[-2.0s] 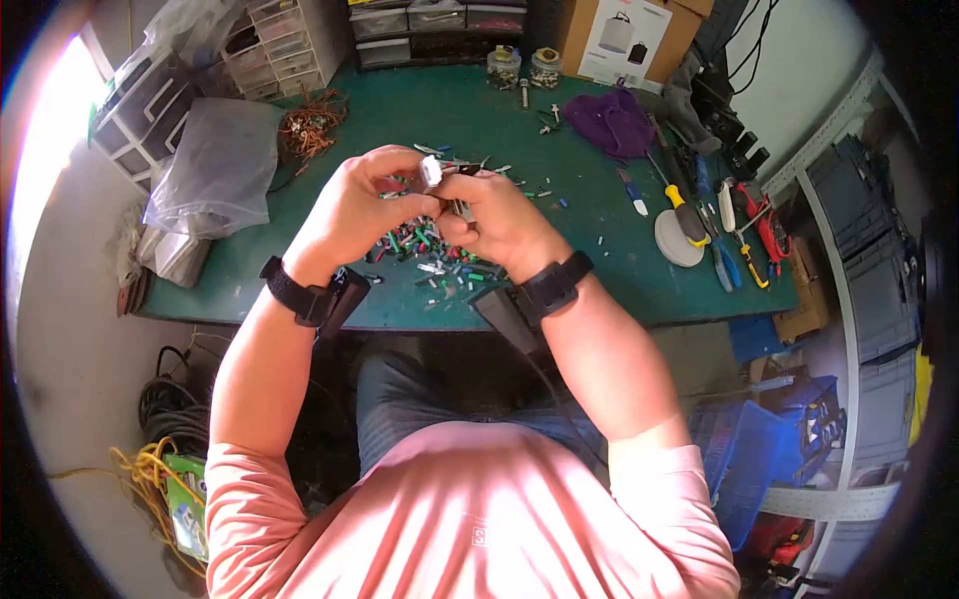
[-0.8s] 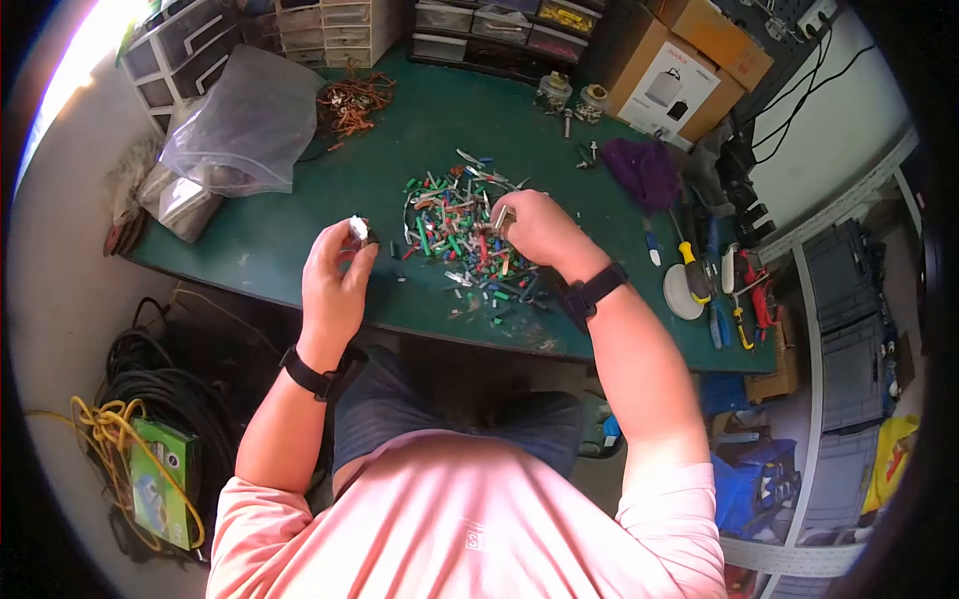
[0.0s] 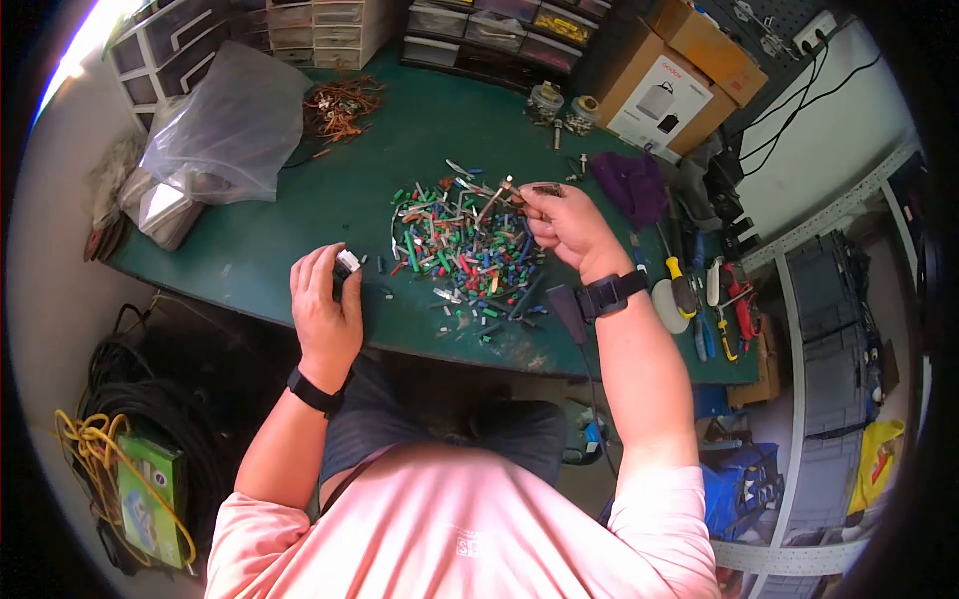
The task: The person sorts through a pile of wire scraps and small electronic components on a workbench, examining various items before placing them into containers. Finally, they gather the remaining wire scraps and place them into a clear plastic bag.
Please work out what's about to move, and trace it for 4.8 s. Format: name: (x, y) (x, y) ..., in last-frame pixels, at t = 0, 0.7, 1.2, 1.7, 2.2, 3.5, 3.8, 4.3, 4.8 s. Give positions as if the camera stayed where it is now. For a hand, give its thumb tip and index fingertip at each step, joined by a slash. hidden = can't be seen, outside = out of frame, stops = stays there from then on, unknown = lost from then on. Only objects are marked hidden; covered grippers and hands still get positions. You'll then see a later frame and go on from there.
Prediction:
small white and metal component: (346, 262) (362, 265) (361, 263) (345, 243) (564, 361) (677, 424) (689, 441) stops
metal fitting with thin stem: (499, 196) (545, 123) (540, 132) stops
left hand: (352, 274)/(340, 246) (354, 277)/(348, 243) (355, 276)/(350, 240) (359, 263)/(351, 236) (553, 386)/(556, 348) (565, 416)/(571, 394) (564, 425)/(570, 406) (545, 395)/(553, 383) (541, 393)/(549, 383)
right hand: (525, 190)/(520, 196) (560, 120)/(558, 127) (588, 105)/(589, 113) (596, 281)/(590, 263) (585, 361)/(554, 347) (686, 416)/(675, 394) (700, 432)/(695, 415) (705, 430)/(693, 414) (710, 430)/(691, 415)

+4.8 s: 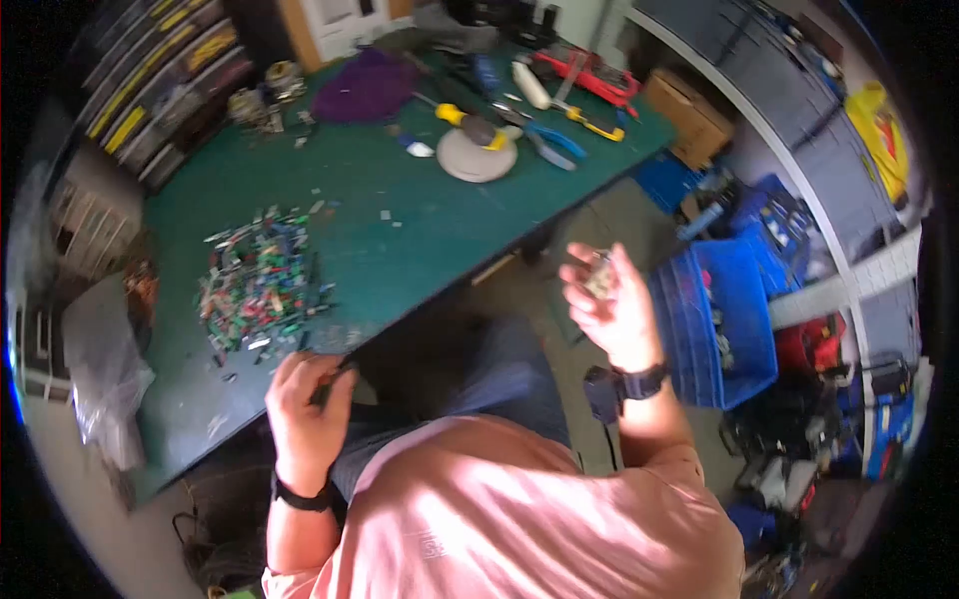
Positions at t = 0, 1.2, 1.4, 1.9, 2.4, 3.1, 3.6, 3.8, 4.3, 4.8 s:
green ring clamp: (304, 129) (304, 129) (304, 129) (304, 129) (304, 129) (301, 131) (454, 15) (621, 121) (701, 106) (749, 312)
left hand: (341, 377)/(334, 365) (222, 376)/(215, 366) (225, 373)/(218, 363) (211, 399)/(200, 392) (187, 389)/(177, 388) (190, 394)/(177, 391) (192, 393)/(180, 390) (188, 394)/(179, 391) (132, 331)/(129, 327) (156, 189)/(155, 179)
right hand: (623, 246)/(578, 249) (598, 377)/(597, 384) (627, 368)/(625, 375) (720, 314)/(716, 314) (391, 166)/(381, 141) (296, 128)/(300, 124) outside (630, 85)/(607, 92) (699, 94)/(686, 86) (740, 308)/(736, 309)

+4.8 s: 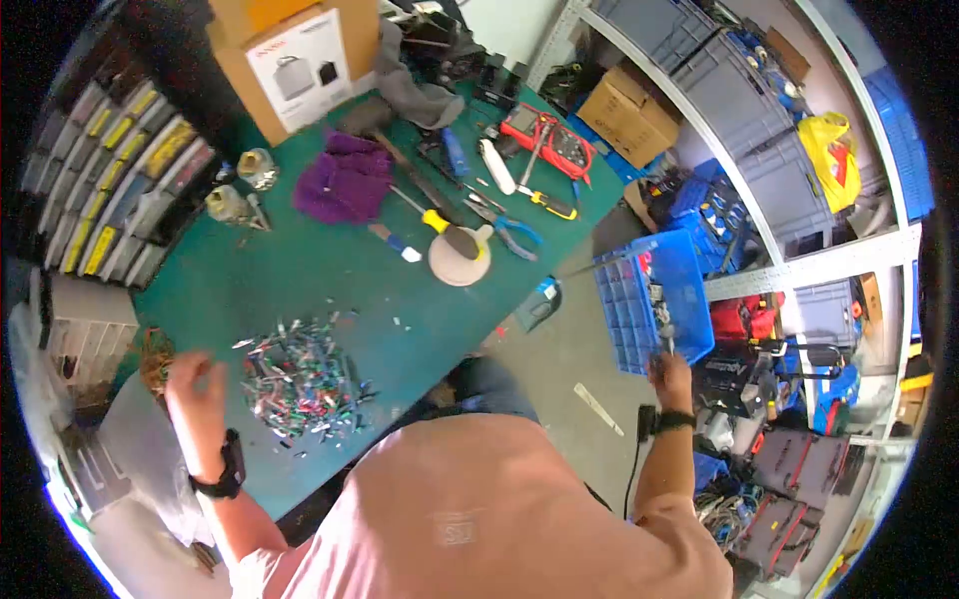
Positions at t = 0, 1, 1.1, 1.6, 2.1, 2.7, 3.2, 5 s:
green ring clamp: (665, 355) (716, 380) (733, 378) (769, 429) (736, 481) (701, 505) (758, 481) hidden
left hand: (218, 372)/(209, 360) (500, 333)/(504, 305) (594, 319)/(602, 294) (748, 323)/(753, 315) (778, 353)/(779, 349) (775, 368)/(775, 363) (756, 384)/(752, 378) unknown
right hand: (658, 352)/(656, 351) (729, 380)/(721, 373) (745, 381)/(738, 372) (772, 432)/(772, 421) (740, 479)/(738, 477) (704, 505)/(702, 504) (762, 482)/(759, 481) unknown

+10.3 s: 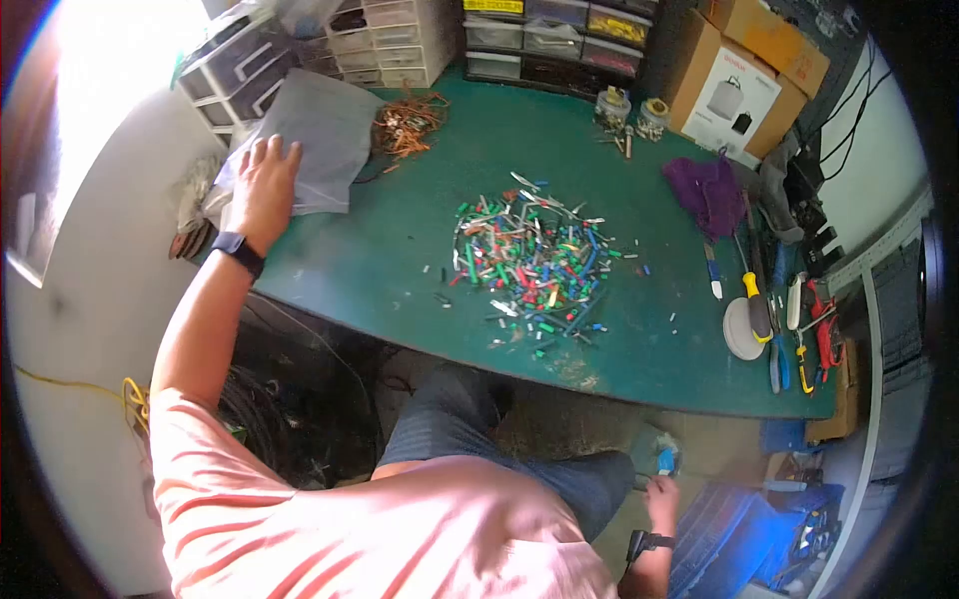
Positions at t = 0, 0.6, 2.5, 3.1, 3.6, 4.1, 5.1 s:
clear plastic bag: (310, 142) (271, 81) (656, 155) (279, 128) (299, 162) (292, 166) (292, 166)
purple cloth: (706, 193) (706, 193) (706, 193) (706, 193) (706, 193) (694, 186) (671, 187)
left hand: (277, 176)/(293, 145) (200, 58)/(202, 47) unknown
right hand: (652, 480)/(652, 477) (622, 486)/(626, 467) unknown

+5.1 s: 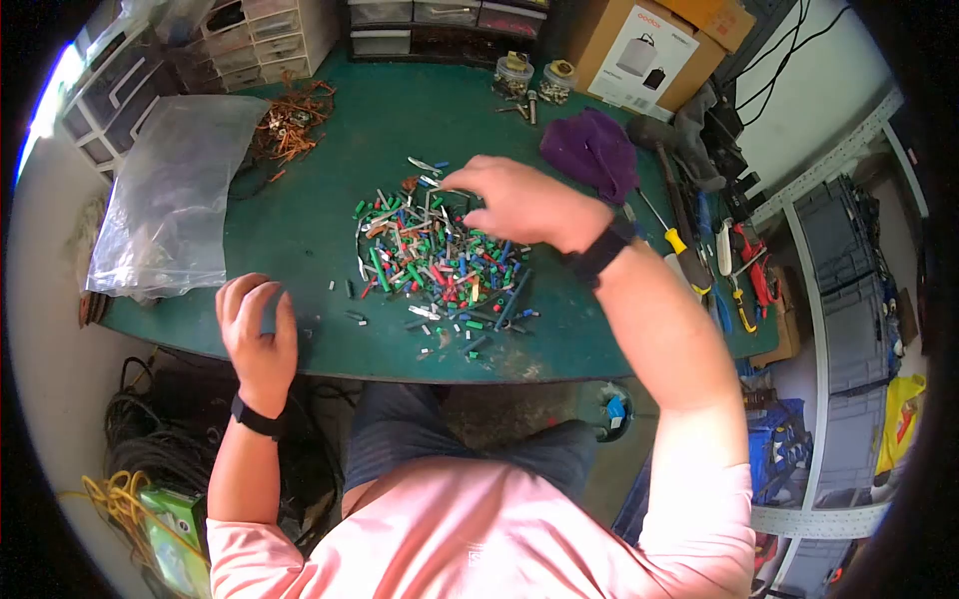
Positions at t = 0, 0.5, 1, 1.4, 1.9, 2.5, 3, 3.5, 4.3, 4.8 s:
left hand: (280, 299)/(274, 288) (289, 300)/(281, 288) (290, 301)/(283, 287) (290, 300)/(284, 287) (290, 301)/(285, 288) (287, 301)/(283, 289) (288, 302)/(281, 290) (289, 300)/(283, 289) (288, 300)/(280, 290) (344, 313)/(337, 297)
right hand: (476, 216)/(452, 185) (469, 260)/(443, 254) (531, 280)/(507, 272) (544, 242)/(526, 225) (495, 235)/(489, 230) (493, 249)/(488, 250) (487, 254)/(482, 247) (513, 274)/(499, 265) (514, 250)/(510, 245) (497, 253)/(494, 253)

